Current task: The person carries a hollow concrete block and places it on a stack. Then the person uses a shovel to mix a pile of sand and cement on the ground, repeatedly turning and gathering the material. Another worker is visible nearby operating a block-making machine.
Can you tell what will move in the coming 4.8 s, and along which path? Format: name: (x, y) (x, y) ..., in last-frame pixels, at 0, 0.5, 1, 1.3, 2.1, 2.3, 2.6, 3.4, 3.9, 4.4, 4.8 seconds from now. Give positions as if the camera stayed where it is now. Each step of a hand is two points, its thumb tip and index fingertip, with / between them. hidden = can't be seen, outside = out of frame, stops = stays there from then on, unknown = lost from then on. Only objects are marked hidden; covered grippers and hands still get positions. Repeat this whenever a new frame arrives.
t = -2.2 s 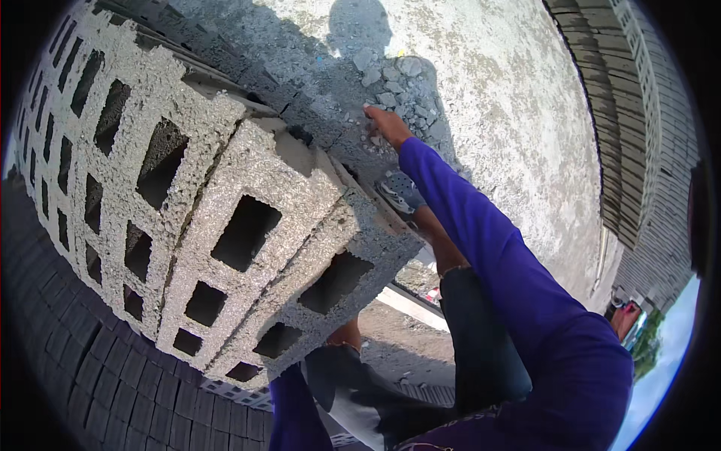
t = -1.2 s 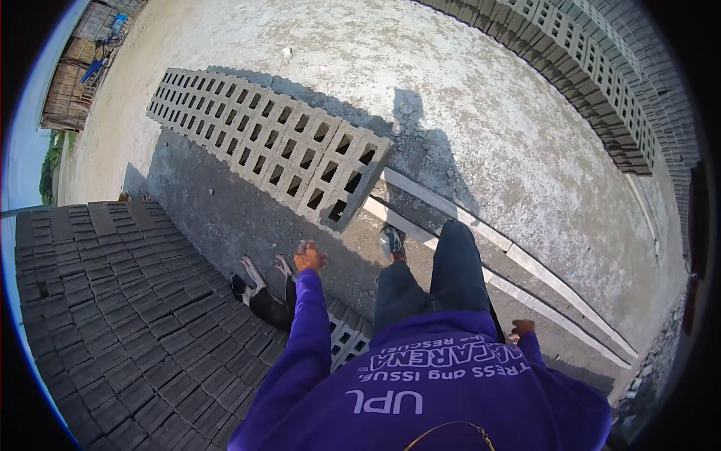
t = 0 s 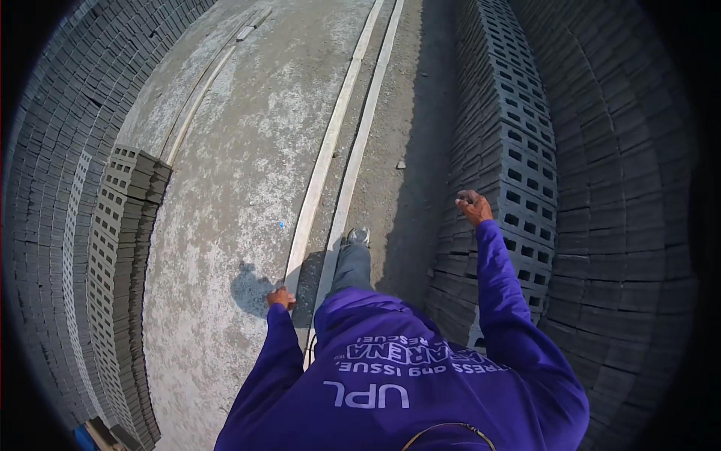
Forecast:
left hand: (285, 289)/(288, 295) (338, 114)/(338, 115) (376, 98)/(374, 104) (391, 46)/(394, 52) outside outside outside outside outside outside outside
right hand: (458, 203)/(460, 199) (491, 216)/(489, 222) (463, 11)/(461, 10) (441, 5)/(442, 7) outside outside outside outside outside outside outside

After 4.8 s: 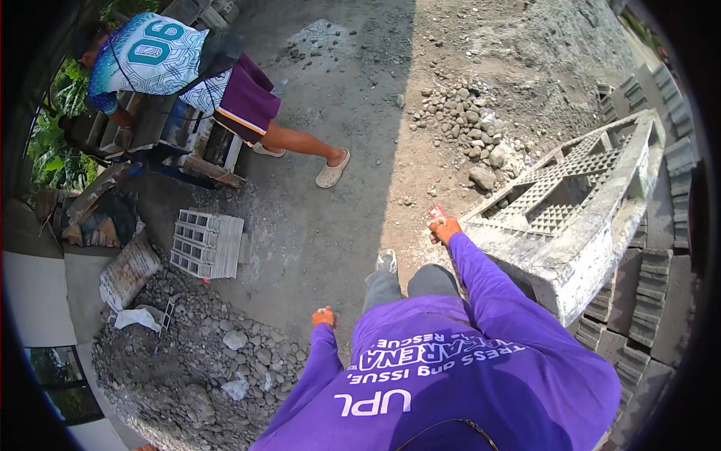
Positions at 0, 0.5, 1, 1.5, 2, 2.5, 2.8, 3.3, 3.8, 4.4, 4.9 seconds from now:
shovel with wooden shaft and red D-grip: hidden hidden (148, 73) (148, 73) (148, 73) (148, 73) (148, 73) (148, 73) (151, 76) (162, 71) (233, 51)
left hand: (331, 305)/(333, 310) (384, 104)/(383, 111) (338, 59)/(342, 63) (298, 53)/(303, 54) (249, 25)/(254, 24) (189, 18)/(199, 12) (171, 5)/(175, 4) (153, 60)/(154, 64) (135, 47)/(133, 50) (150, 35)/(152, 40) (223, 10)/(224, 8)
right hand: (432, 226)/(432, 228) (487, 203)/(486, 208) (442, 39)/(443, 40) (406, 41)/(407, 43) (285, 13)/(288, 17) (196, 12)/(197, 15) (190, 7)/(191, 15) (156, 24)/(156, 32) (139, 55)/(141, 60) (151, 70)/(153, 70) (223, 57)/(224, 56)

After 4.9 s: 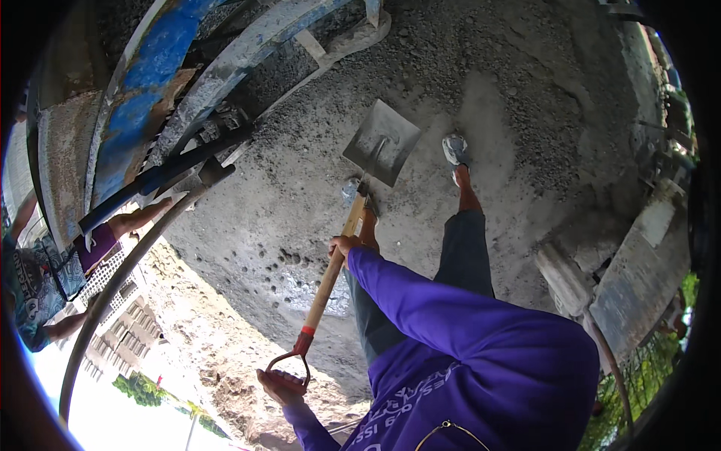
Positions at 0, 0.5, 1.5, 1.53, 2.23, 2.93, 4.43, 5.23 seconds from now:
shovel with wooden shaft and red D-grip: (341, 254) (415, 168) (254, 238) (256, 233) (321, 190) (398, 162) (457, 79) (509, 136)
left hand: (255, 371)/(275, 374) (355, 268)/(377, 272) (179, 332)/(196, 341) (173, 328)/(190, 337) (222, 291)/(245, 304) (337, 284)/(364, 288) (467, 169)/(486, 165) (502, 316)/(497, 313)
right hand: (331, 237)/(335, 239) (417, 130)/(418, 131) (249, 220)/(253, 222) (243, 219)/(247, 222) (314, 166)/(316, 169) (388, 135)/(390, 137) (436, 46)/(438, 47) (531, 114)/(533, 119)

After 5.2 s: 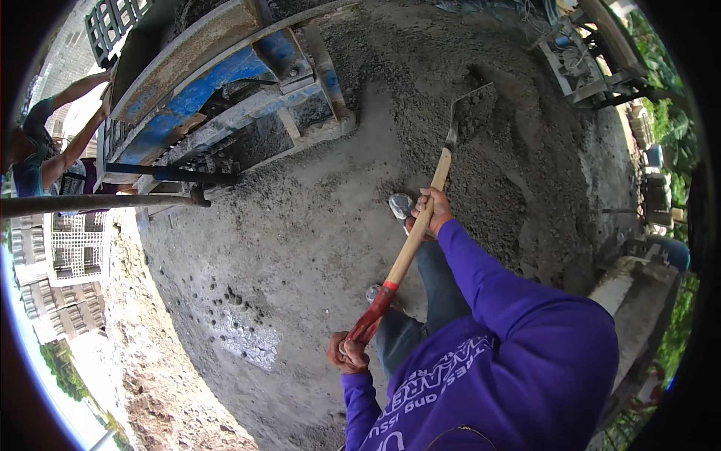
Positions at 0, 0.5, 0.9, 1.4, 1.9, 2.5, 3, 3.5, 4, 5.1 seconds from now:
shovel with wooden shaft and red D-grip: (425, 216) (376, 312) (390, 249) (467, 234) (428, 215) (396, 114) (428, 187) (416, 257) (410, 204) (404, 279)
left hand: (351, 338)/(353, 341) outside/(283, 441) (397, 330)/(386, 343) (380, 178)/(415, 187) (427, 202)/(423, 214) (394, 105)/(391, 112) (429, 194)/(426, 202) (414, 248)/(408, 253) (405, 190)/(400, 197) (401, 287)/(387, 272)
right hand: (423, 188)/(426, 192) (381, 237)/(371, 240) (357, 235)/(352, 247) (485, 279)/(485, 244) (548, 280)/(522, 267) (468, 155)/(461, 156) (502, 296)/(504, 296) (464, 353)/(464, 354) (467, 292)/(467, 291) (407, 407)/(404, 407)

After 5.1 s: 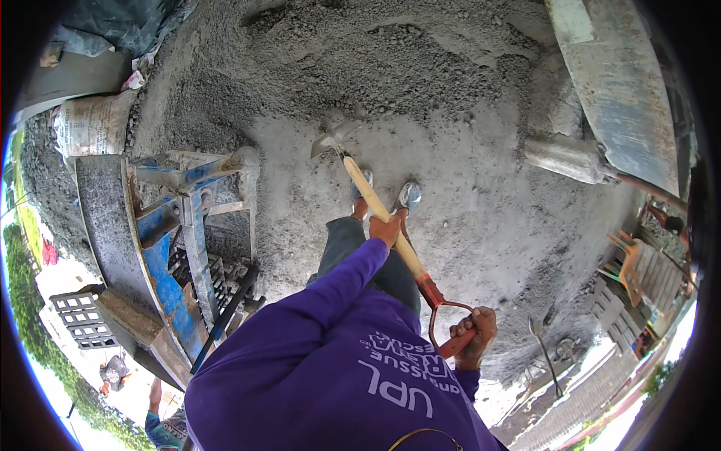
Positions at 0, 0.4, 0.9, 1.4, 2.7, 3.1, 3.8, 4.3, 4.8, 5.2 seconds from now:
shovel with wooden shaft and red D-grip: (383, 216) (386, 212) (402, 214) (366, 224) (356, 354) (337, 375) (388, 360) (405, 332) (385, 317) (392, 261)
left hand: (397, 213)/(379, 213) (394, 205)/(381, 206) (412, 213)/(393, 212) (368, 204)/(365, 209) (362, 309)/(368, 305) (332, 341)/(341, 333) (340, 320)/(343, 317) (348, 338)/(352, 336) (316, 320)/(319, 314) (315, 313)/(320, 310)
right hand: (480, 311)/(480, 311) (470, 307)/(469, 308) (465, 323)/(462, 328) (456, 290)/(456, 287) (377, 424)/(371, 413) (368, 428)/(363, 421) (418, 378)/(423, 366) (426, 335)/(439, 317) (359, 309)/(373, 285) (400, 229)/(403, 188)

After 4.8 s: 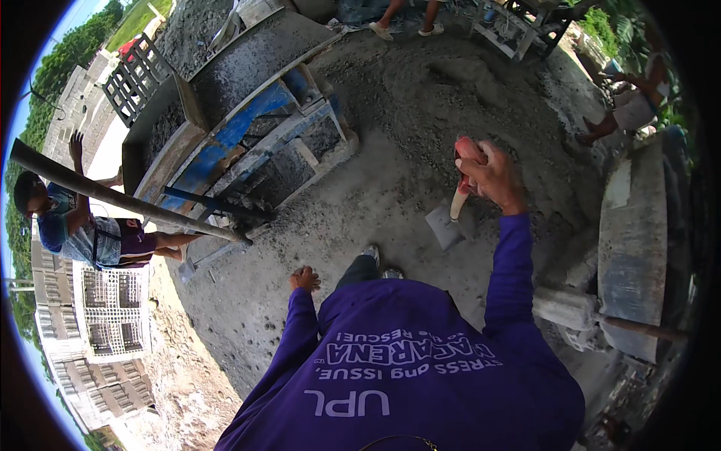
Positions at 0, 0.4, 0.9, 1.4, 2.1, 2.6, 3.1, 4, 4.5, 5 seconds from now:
shovel with wooden shaft and red D-grip: (458, 201) (468, 192) (457, 181) (442, 167) (435, 167) (443, 172) (442, 176) (445, 171) stops
left hand: (308, 267)/(311, 267) (306, 267)/(310, 271) (318, 240)/(318, 243) (314, 254)/(317, 256) (308, 255)/(312, 257) (309, 254)/(314, 257) (312, 251)/(316, 255) (308, 252)/(311, 255) (312, 251)/(316, 256) (313, 250)/(317, 254)
right hand: (465, 161)/(475, 163) (498, 153)/(507, 141) (486, 120)/(494, 116) (453, 100)/(461, 92) (440, 101)/(451, 93) (458, 105)/(470, 99) (462, 107)/(473, 100) (459, 104)/(470, 97) (466, 106)/(477, 99) (466, 106)/(478, 100)

